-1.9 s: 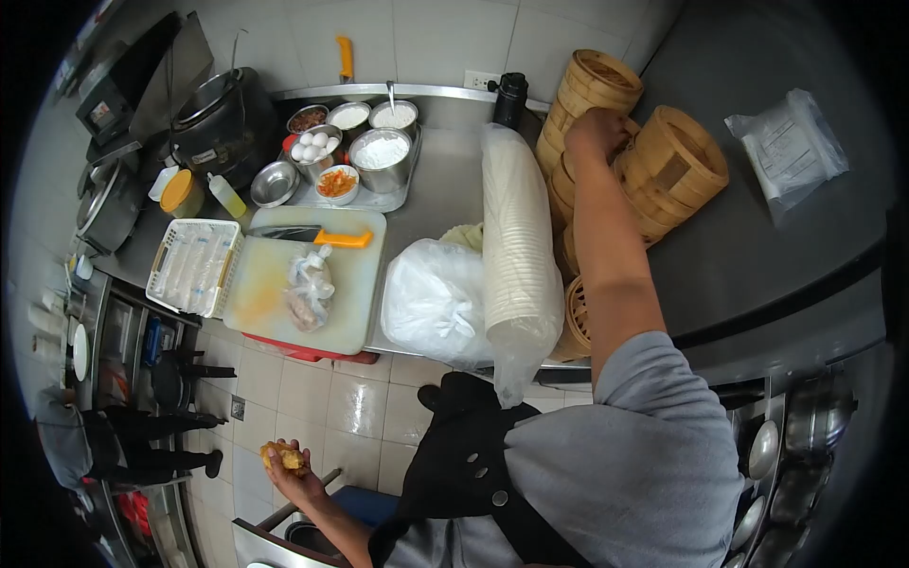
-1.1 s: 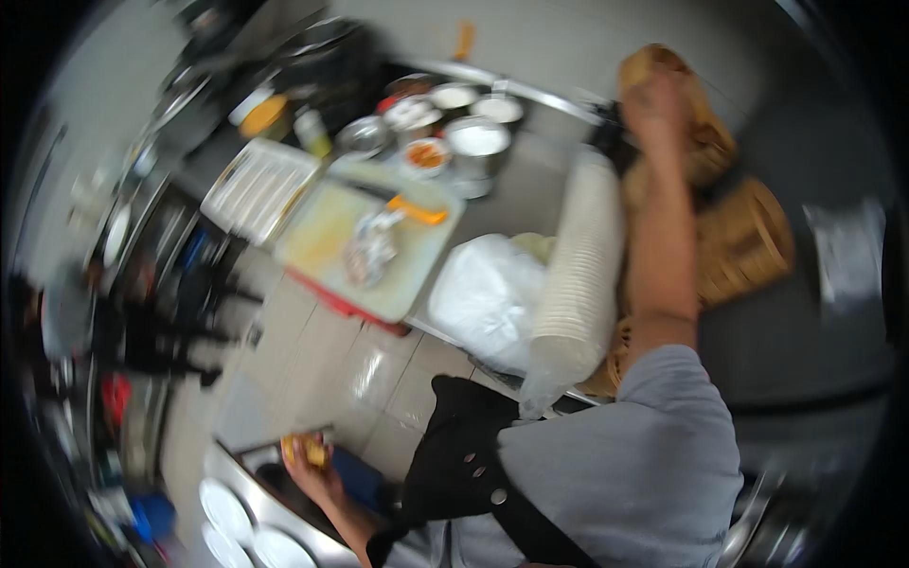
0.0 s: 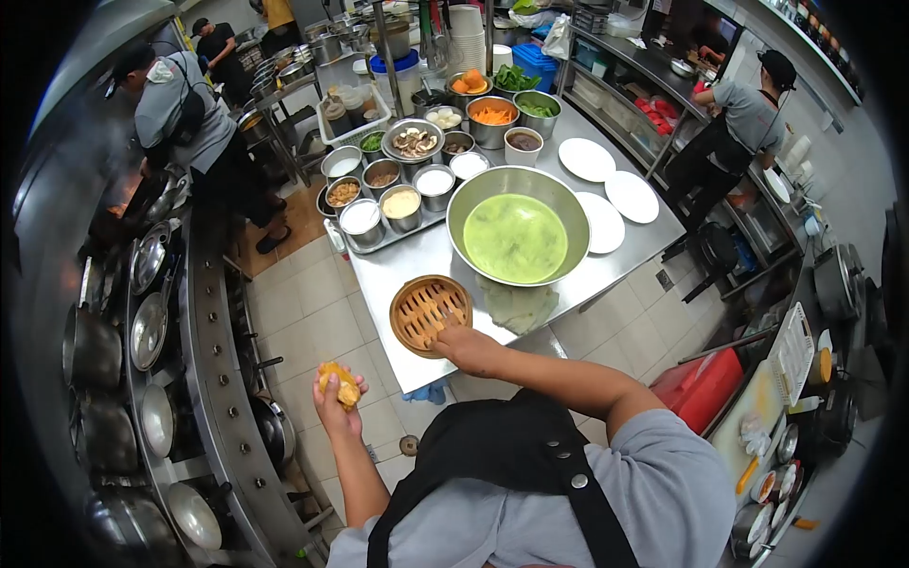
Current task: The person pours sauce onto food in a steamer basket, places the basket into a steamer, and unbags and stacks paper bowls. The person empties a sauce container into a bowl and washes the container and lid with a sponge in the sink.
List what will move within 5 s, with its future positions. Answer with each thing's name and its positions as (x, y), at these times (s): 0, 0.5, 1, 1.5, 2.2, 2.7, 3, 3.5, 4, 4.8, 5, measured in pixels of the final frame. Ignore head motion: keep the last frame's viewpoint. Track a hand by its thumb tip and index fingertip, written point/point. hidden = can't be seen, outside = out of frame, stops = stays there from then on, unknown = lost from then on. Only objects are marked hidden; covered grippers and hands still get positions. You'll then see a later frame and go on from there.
golden fried rolls: (339, 383) (327, 398) (394, 418) (508, 509) (565, 496) (568, 464) (562, 473) (551, 493) (537, 493) (396, 384) (375, 359)
small white dish: hidden hidden hidden hidden hidden hidden hidden hidden hidden (467, 107) (429, 251)
left hand: (331, 374)/(323, 363) (326, 364)/(323, 367) (406, 362)/(396, 374) (493, 485)/(494, 488) (549, 480)/(553, 475) (547, 444)/(557, 436) (542, 454)/(547, 450) (534, 475)/(537, 479) (520, 468)/(517, 479) (409, 332)/(386, 344) (393, 319)/(367, 329)
right hand: (448, 355)/(433, 349) (721, 196)/(728, 191) (575, 99)/(575, 89) (461, 64)/(458, 66) (438, 78)/(438, 77) (432, 81)/(434, 80) (439, 82)/(439, 80) (435, 75)/(437, 73) (453, 51)/(457, 49) (470, 79)/(459, 72) (423, 218)/(410, 221)

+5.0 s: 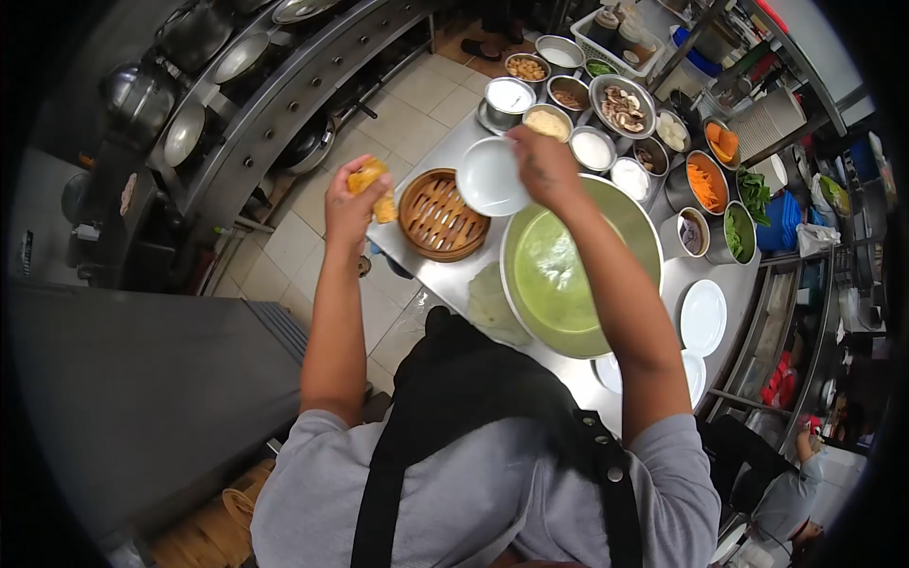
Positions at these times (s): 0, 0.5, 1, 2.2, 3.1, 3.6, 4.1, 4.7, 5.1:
golden fried rolls: (374, 187) (457, 187) (454, 210) (433, 214) stops
small white dish: (494, 176) (433, 217) stops
paper tub of brown sauce: (687, 233) (687, 233) (687, 233) (686, 235) (689, 201) (493, 160) (454, 182) stops
left hand: (388, 177)/(372, 160) (453, 199)/(434, 175) (425, 232)/(425, 186) (379, 210)/(374, 204) (403, 220)/(394, 216) (389, 229)/(380, 220) (393, 220)/(387, 220) (376, 217)/(372, 211) (365, 233)/(363, 230)
right hand: (522, 149)/(511, 138) (454, 194)/(463, 179) (452, 233)/(464, 201) (694, 249)/(682, 259) (714, 223)/(706, 228) (529, 160)/(533, 172) (484, 172)/(491, 185) stops

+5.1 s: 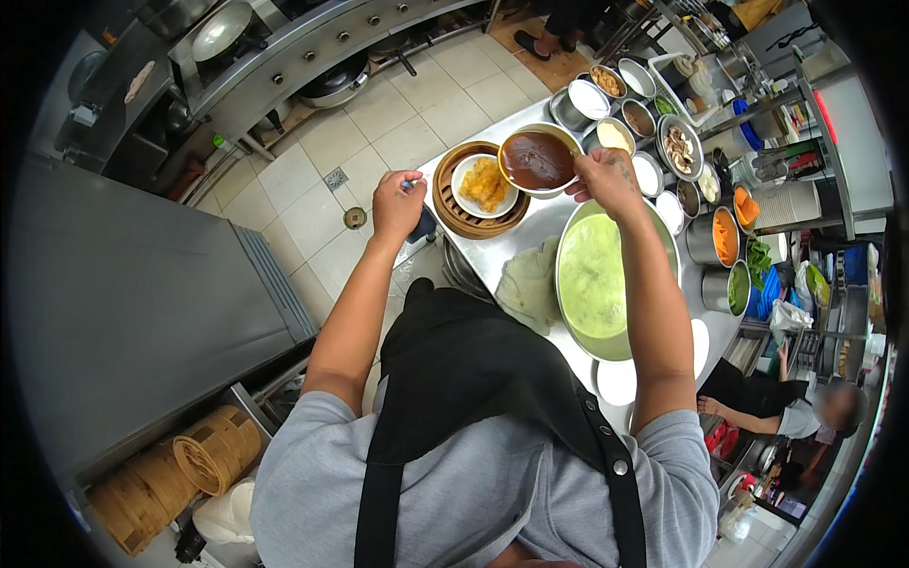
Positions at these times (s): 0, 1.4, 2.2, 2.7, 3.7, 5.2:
paper tub of brown sauce: (540, 160) (538, 160) (551, 156) (562, 141) (742, 282) (696, 273)
left hand: (422, 182)/(419, 178) (423, 184)/(420, 179) (425, 183)/(422, 178) (431, 179)/(427, 175) (365, 205)/(363, 207) (338, 248)/(334, 249)
right hand: (577, 160)/(579, 175) (577, 157)/(580, 174) (590, 157)/(590, 171) (604, 156)/(606, 169) (744, 303)/(740, 306) (769, 194)/(765, 192)

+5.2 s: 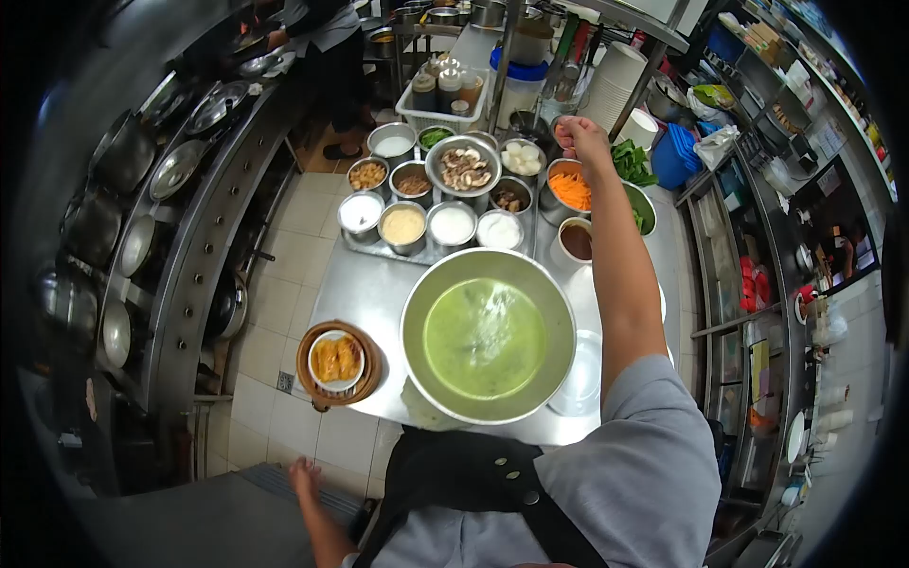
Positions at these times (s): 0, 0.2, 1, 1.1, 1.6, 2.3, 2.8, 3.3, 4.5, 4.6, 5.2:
round bamboo steamer basket: (338, 364) (338, 364) (338, 364) (338, 364) (338, 364) (336, 362) (326, 357) (309, 346) (737, 430) (745, 426) (779, 392)
golden fried rolls: (337, 359) (337, 359) (337, 359) (337, 359) (337, 359) (333, 359) (323, 353) (304, 341) (741, 429) (749, 425) (782, 391)
small white dish: (337, 361) (337, 361) (337, 361) (337, 361) (337, 361) (334, 360) (324, 355) (305, 344) (742, 430) (750, 425) (782, 392)
left hand: (300, 456)/(301, 457) (321, 485)/(323, 487) (353, 531)/(356, 533) (354, 528)/(356, 529) (359, 525)/(359, 528) (324, 392)/(314, 389) (302, 379)/(304, 380) (263, 361)/(273, 358) (748, 428)/(742, 429) (755, 422)/(750, 423) (789, 391)/(785, 392)
right hand: (562, 121)/(559, 121) (579, 86)/(576, 85) (550, 74)/(553, 75) (534, 104)/(539, 105) (533, 112)/(541, 116) (566, 134)/(568, 121) (638, 371)/(643, 350) (599, 500)/(613, 485) (747, 536)/(747, 534) (754, 531)/(754, 531) (798, 494)/(795, 495)

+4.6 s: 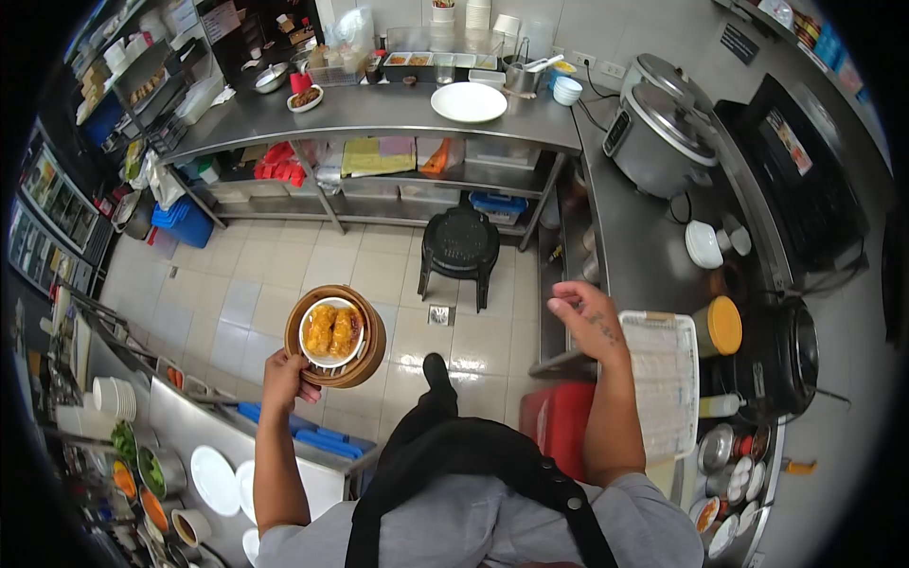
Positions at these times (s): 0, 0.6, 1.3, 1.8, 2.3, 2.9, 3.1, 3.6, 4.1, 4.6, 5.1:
round bamboo steamer basket: (335, 335) (334, 226) (336, 214) (329, 234) (319, 346) (410, 493) (427, 505) (459, 533) outside (489, 558) (490, 536)
golden fried rolls: (332, 331) (332, 221) (334, 211) (328, 228) (315, 341) (405, 495) (423, 508) (458, 537) outside (489, 562) (489, 540)
small white dish: (331, 332) (332, 222) (335, 210) (328, 228) (317, 341) (407, 494) (424, 507) (458, 535) outside (489, 562) (489, 540)
metal tongs: hidden (509, 31) (516, 52) (523, 11) (305, 176) (337, 462) (351, 506) outside outside outside outside
left hand: (302, 362)/(311, 361) (323, 196)/(328, 201) (339, 157)/(340, 161) (325, 189)/(321, 196) (320, 337)/(313, 345) (444, 509)/(443, 520) (459, 516)/(457, 519) (498, 543)/(496, 542) outside outside (524, 562)/(535, 563)
right hand: (555, 304)/(559, 290) (548, 108)/(551, 111) (522, 49)/(526, 43) (547, 19)/(547, 23) (340, 159)/(326, 169) (319, 422)/(301, 440) (324, 473)/(311, 486) outside outside outside outside

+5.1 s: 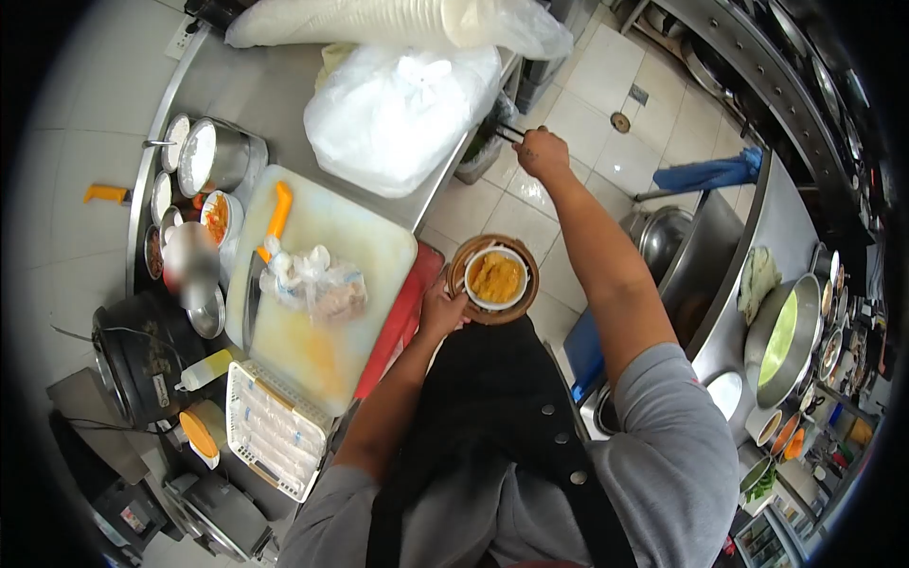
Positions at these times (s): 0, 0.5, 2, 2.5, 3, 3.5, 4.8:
round bamboo steamer basket: (493, 278) (520, 308) outside outside outside (535, 564) (725, 146)
golden fried rolls: (496, 277) (524, 306) outside outside outside (539, 564) (726, 146)
small white dish: (496, 278) (524, 308) outside outside outside (538, 564) (726, 147)
metal tongs: (511, 133) (636, 286) outside outside hidden hidden hidden
left hand: (465, 293)/(453, 265) (487, 315)/(485, 286) outside outside outside (516, 566)/(522, 558) (705, 132)/(698, 126)
right hand: (514, 146)/(529, 145) (644, 331)/(621, 321) outside outside outside outside (747, 235)/(743, 222)

